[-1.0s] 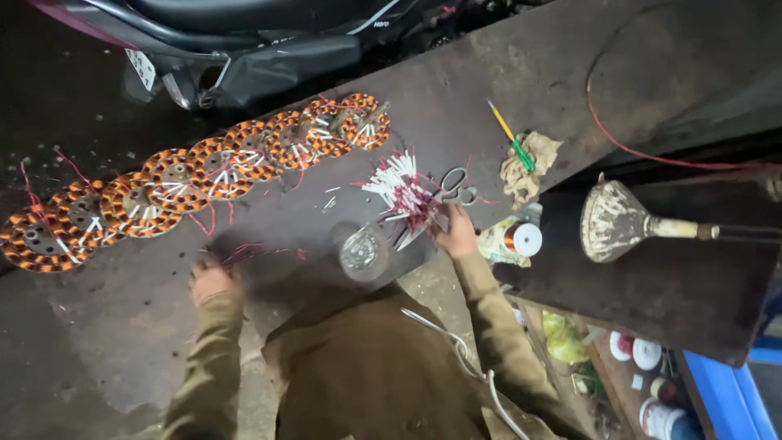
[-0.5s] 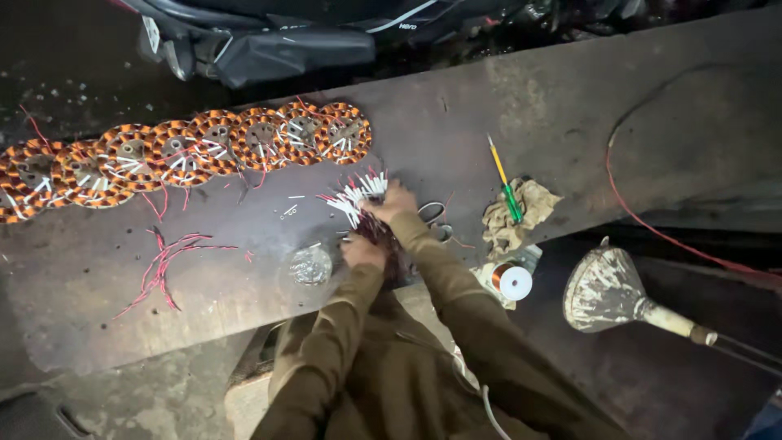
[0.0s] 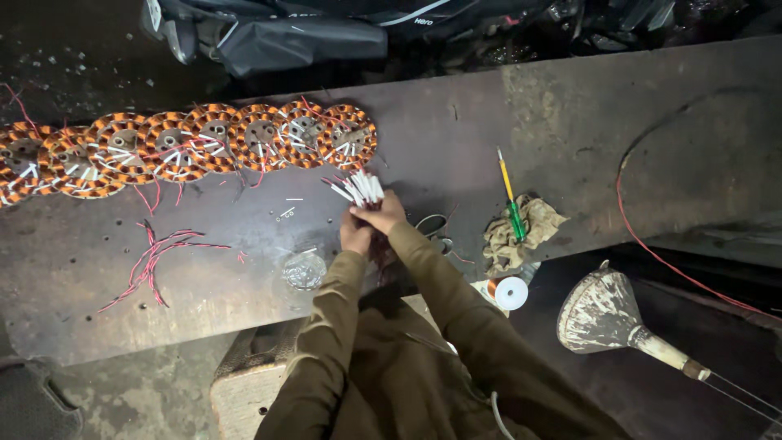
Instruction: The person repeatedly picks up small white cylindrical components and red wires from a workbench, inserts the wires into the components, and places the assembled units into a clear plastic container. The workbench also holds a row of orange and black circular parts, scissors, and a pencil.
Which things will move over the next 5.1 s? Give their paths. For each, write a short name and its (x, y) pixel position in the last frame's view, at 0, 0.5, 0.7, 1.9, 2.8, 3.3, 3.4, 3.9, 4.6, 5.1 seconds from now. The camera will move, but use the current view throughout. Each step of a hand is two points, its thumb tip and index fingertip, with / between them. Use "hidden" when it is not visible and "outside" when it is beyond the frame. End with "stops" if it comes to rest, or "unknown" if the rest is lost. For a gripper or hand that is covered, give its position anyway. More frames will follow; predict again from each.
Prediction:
bundle of white-sleeved wires: (367, 202) (396, 201) (418, 218) (283, 263) (283, 265) (283, 262) (291, 261) (282, 286) (285, 300) (273, 295)
left hand: (379, 211)/(360, 180) (405, 233)/(398, 209) (375, 240)/(379, 230) (294, 313)/(280, 288) (297, 305)/(297, 300) (297, 301)/(294, 283) (304, 303)/(301, 286) (285, 306)/(274, 285) (301, 316)/(287, 288) (283, 332)/(262, 301)
right hand: (329, 195)/(356, 180) (374, 192)/(376, 206) (404, 203)/(405, 217) (254, 278)/(264, 260) (258, 288)/(267, 265) (264, 284)/(272, 261) (277, 278)/(283, 260) (273, 306)/(274, 288) (276, 335)/(276, 287) (289, 325)/(268, 314)

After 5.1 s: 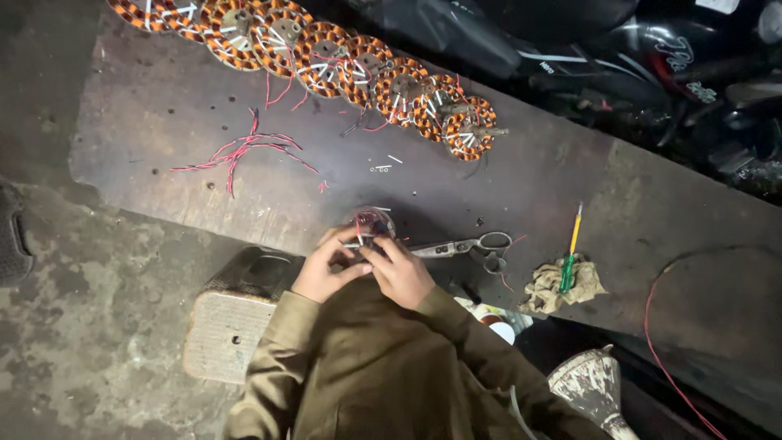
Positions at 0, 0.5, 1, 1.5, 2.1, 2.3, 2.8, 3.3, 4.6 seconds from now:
bunch of twisted red wires: (243, 144) (243, 144) (243, 144) (243, 144) (243, 144) (243, 144) (243, 144) (243, 144) (336, 217)
left hand: (365, 269)/(360, 232) (370, 244)/(373, 232) (352, 246)/(357, 222) (362, 248)/(360, 249) (330, 242)/(331, 226) (352, 257)/(331, 222) (370, 274)/(327, 229) (323, 265)/(288, 220) (328, 244)/(334, 238)
right hand: (374, 266)/(364, 246) (395, 259)/(410, 225) (394, 271)/(412, 232) (383, 243)/(384, 233) (411, 245)/(417, 235) (397, 214)/(394, 197) (416, 231)/(420, 227) (385, 263)/(387, 240) (375, 254)/(382, 223)

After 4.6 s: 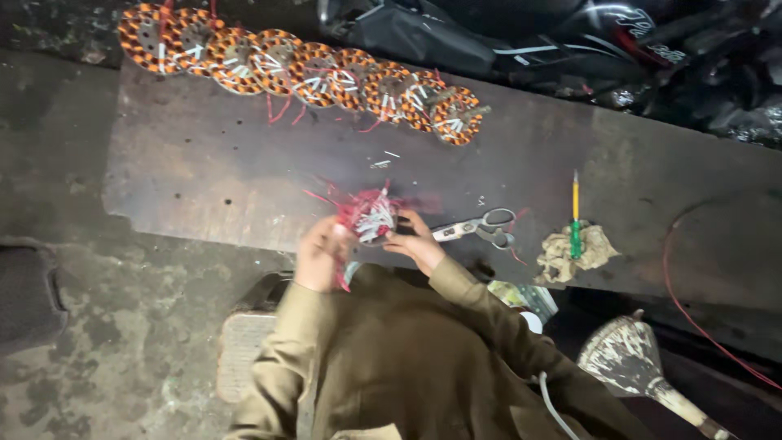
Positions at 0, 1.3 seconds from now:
bunch of twisted red wires: (346, 215) (376, 231)
left hand: (341, 229)/(346, 223) (362, 241)/(368, 228)
right hand: (385, 232)/(388, 205) (422, 251)/(416, 220)

